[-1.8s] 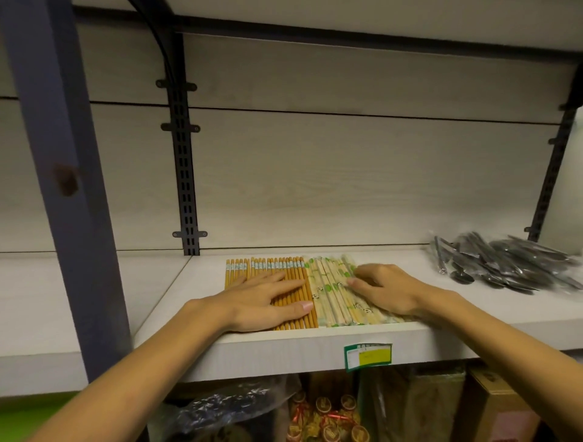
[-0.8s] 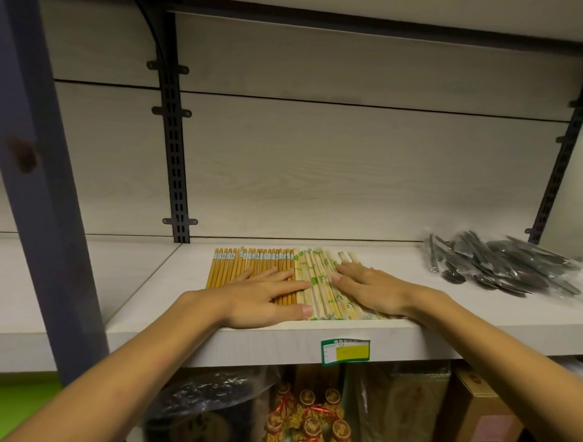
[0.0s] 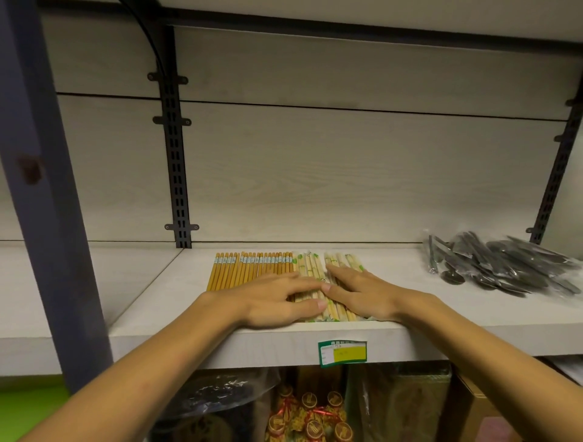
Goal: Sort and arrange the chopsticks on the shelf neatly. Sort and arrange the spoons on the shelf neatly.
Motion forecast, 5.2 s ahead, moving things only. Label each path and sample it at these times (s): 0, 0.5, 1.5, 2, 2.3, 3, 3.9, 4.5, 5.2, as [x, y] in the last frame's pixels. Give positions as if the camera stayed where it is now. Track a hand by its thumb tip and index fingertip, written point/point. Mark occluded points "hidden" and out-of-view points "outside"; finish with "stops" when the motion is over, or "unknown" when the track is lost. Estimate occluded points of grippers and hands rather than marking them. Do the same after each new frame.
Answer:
pile of wrapped gray spoons: [501, 264] [501, 264] [501, 264] [501, 264] [524, 264] [562, 260] outside stops
metal spoon: hidden hidden hidden hidden hidden hidden [561, 279] [550, 233] [467, 240]
metal spoon: hidden hidden hidden hidden hidden hidden hidden [563, 285] [550, 282]
left hand: [326, 303]/[329, 279] [327, 302]/[330, 279] [283, 291]/[282, 265] [426, 287]/[406, 262] [488, 280]/[452, 249] [522, 279]/[485, 255] [499, 282]/[476, 265] [535, 266]/[517, 250] [459, 250]/[467, 252]
right hand: [320, 286]/[322, 266] [320, 286]/[313, 270] [325, 271]/[327, 249] [510, 284]/[500, 254] [562, 262]/[551, 236] [552, 269]/[530, 250] [571, 290]/[565, 286] [581, 199]/[582, 209] [544, 290]/[540, 291]

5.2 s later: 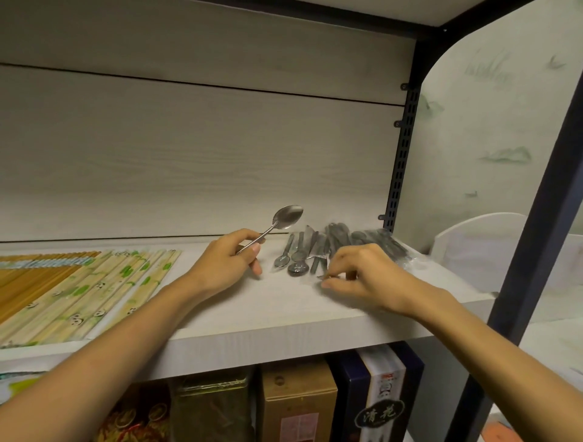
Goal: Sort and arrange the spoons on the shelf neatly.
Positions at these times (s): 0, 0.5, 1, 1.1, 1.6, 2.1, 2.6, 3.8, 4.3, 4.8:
metal spoon: [268, 231] [266, 219] [267, 225] [269, 226] [252, 218] [249, 219] [278, 230] [273, 235] [280, 237] [272, 237]
metal spoon: [326, 275] [328, 217] [263, 234] [265, 234] hidden hidden hidden hidden hidden hidden
metal spoon: [299, 261] [299, 261] [299, 261] [299, 261] [299, 261] [299, 261] [300, 266] [276, 243] [281, 238] hidden
left hand: [257, 243]/[267, 244] [253, 235]/[264, 234] [253, 238]/[268, 235] [255, 239]/[271, 238] [236, 221]/[243, 233] [234, 226]/[238, 231] [258, 239]/[262, 248] [252, 249]/[266, 249] [265, 245]/[266, 255] [250, 244]/[256, 255]
right hand: [321, 283]/[324, 284] [331, 193]/[321, 196] [292, 215]/[292, 197] [293, 217]/[292, 203] [290, 219]/[290, 205] [277, 233]/[273, 227] [301, 274]/[302, 275] [295, 232]/[306, 223] [296, 230]/[300, 218] [355, 242]/[356, 243]

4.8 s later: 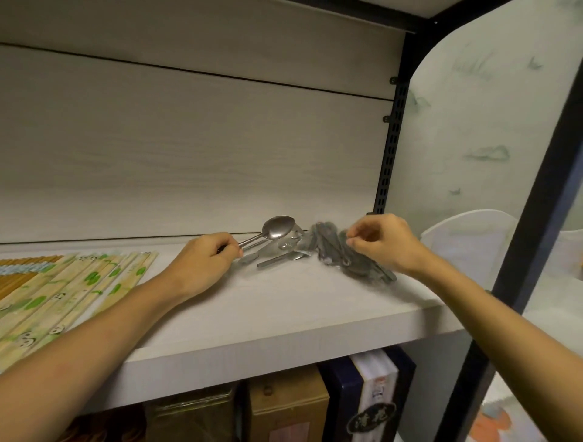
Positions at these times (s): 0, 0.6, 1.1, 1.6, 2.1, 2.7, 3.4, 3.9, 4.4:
metal spoon: [259, 237] [249, 233] [260, 226] [262, 240] [248, 230] [251, 232] [243, 230] [243, 227] [239, 223]
metal spoon: hidden [368, 238] [279, 236] [258, 244] hidden hidden hidden hidden hidden
metal spoon: hidden hidden hidden hidden hidden hidden hidden [289, 253] [309, 208]
left hand: [235, 245]/[241, 257] [229, 245]/[233, 257] [235, 246]/[250, 247] [238, 252]/[258, 259] [229, 239]/[234, 252] [230, 242]/[239, 251] [223, 241]/[234, 250] [224, 237]/[235, 246] [220, 235]/[230, 242]
right hand: [347, 241]/[348, 242] [364, 232]/[366, 239] [318, 222]/[322, 211] [290, 226]/[292, 213] [295, 223]/[299, 216] [326, 252]/[336, 252] [306, 237]/[310, 237] [286, 264]/[277, 249] [306, 196]/[315, 198]

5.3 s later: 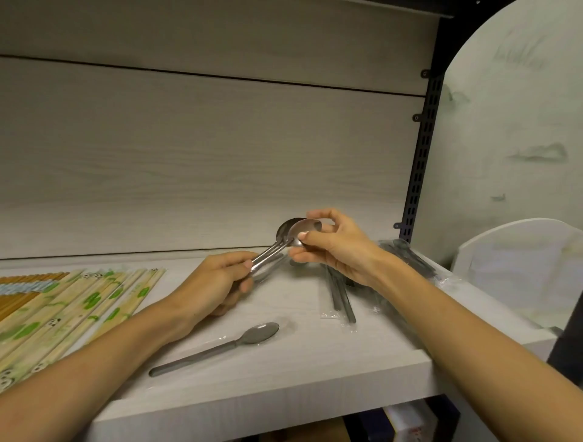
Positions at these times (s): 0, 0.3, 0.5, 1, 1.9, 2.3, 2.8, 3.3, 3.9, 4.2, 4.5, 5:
metal spoon: [274, 246] [263, 244] [246, 235] [248, 237] [261, 241] [239, 223] [224, 207] [224, 209] [261, 229] [261, 236] [257, 230] [262, 241]
metal spoon: [282, 248] [263, 246] hidden hidden hidden hidden hidden hidden hidden hidden hidden hidden
metal spoon: hidden hidden hidden hidden [344, 240] [306, 203] [234, 210] [251, 212] [266, 236] [265, 242] stops
left hand: [251, 263]/[270, 265] [247, 261]/[257, 260] [231, 254]/[242, 252] [233, 251]/[241, 254] [240, 251]/[252, 260] [223, 237]/[235, 242] [218, 229]/[227, 228] [217, 230]/[230, 231] [250, 249]/[261, 252] [247, 254]/[256, 255] [243, 249]/[251, 251] [248, 253]/[252, 261]
right hand: [299, 237]/[304, 221] [285, 253]/[299, 235] [261, 301]/[282, 284] [304, 268]/[315, 240] [326, 196]/[331, 197] [340, 175]/[340, 181] [279, 221]/[280, 228] [251, 255]/[251, 258] [232, 280]/[244, 292] [239, 269]/[265, 273] [276, 227]/[278, 230] [276, 237]/[276, 226]

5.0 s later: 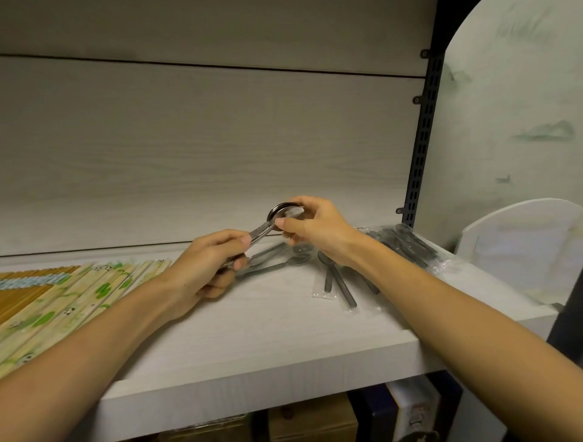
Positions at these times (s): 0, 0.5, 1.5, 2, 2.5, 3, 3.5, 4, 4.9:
metal spoon: [264, 229] [264, 244] [254, 236] [255, 241] [252, 241] [259, 242] [253, 242] [235, 216] [262, 232]
metal spoon: hidden hidden hidden hidden hidden hidden [310, 283] [299, 200] [266, 229]
wrapped gray plastic spoon: hidden hidden hidden [347, 275] [327, 276] [303, 292] [299, 280] [300, 311] [300, 311]
left hand: [250, 241]/[255, 248] [255, 250]/[276, 252] [235, 248]/[244, 260] [237, 251]/[249, 261] [236, 251]/[247, 263] [240, 251]/[249, 265] [233, 249]/[250, 261] [222, 236]/[236, 234] [250, 247]/[260, 252]
right hand: [278, 225]/[277, 214] [281, 226]/[281, 221] [338, 244]/[337, 248] [321, 257]/[317, 242] [319, 268]/[320, 267] [318, 283]/[320, 282] [311, 273]/[301, 275] [299, 183]/[302, 187] [266, 229]/[269, 226]

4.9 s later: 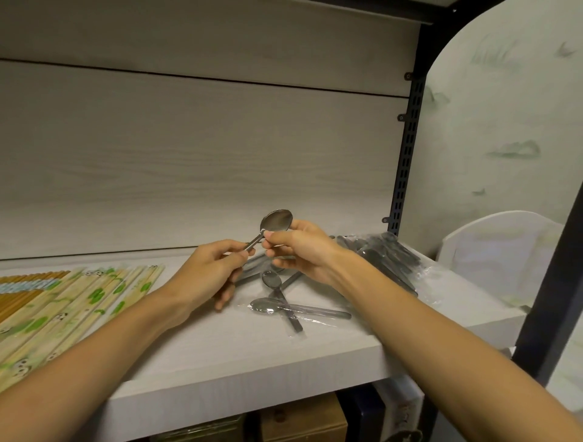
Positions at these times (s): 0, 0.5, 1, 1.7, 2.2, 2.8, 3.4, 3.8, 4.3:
pile of wrapped gray spoons: [383, 261] [383, 261] [383, 261] [383, 261] [383, 261] [383, 261] [383, 261] [384, 246] [340, 271]
metal spoon: [257, 239] [234, 228] [257, 248] [253, 244] [248, 233] [258, 243] [256, 241] [252, 239] [227, 230]
metal spoon: hidden hidden hidden [313, 241] [297, 231] [259, 244] hidden hidden hidden
left hand: [246, 254]/[255, 258] [225, 241]/[235, 250] [242, 257]/[251, 267] [237, 254]/[248, 263] [236, 245]/[248, 250] [250, 250]/[258, 255] [245, 257]/[251, 258] [241, 255]/[248, 259] [223, 241]/[229, 250]
right hand: [261, 236]/[264, 233] [342, 235]/[340, 234] [337, 243]/[339, 247] [328, 236]/[339, 242] [294, 215]/[293, 206] [273, 223]/[277, 217] [365, 263]/[376, 244] [376, 241]/[380, 225] [334, 227]/[337, 208]

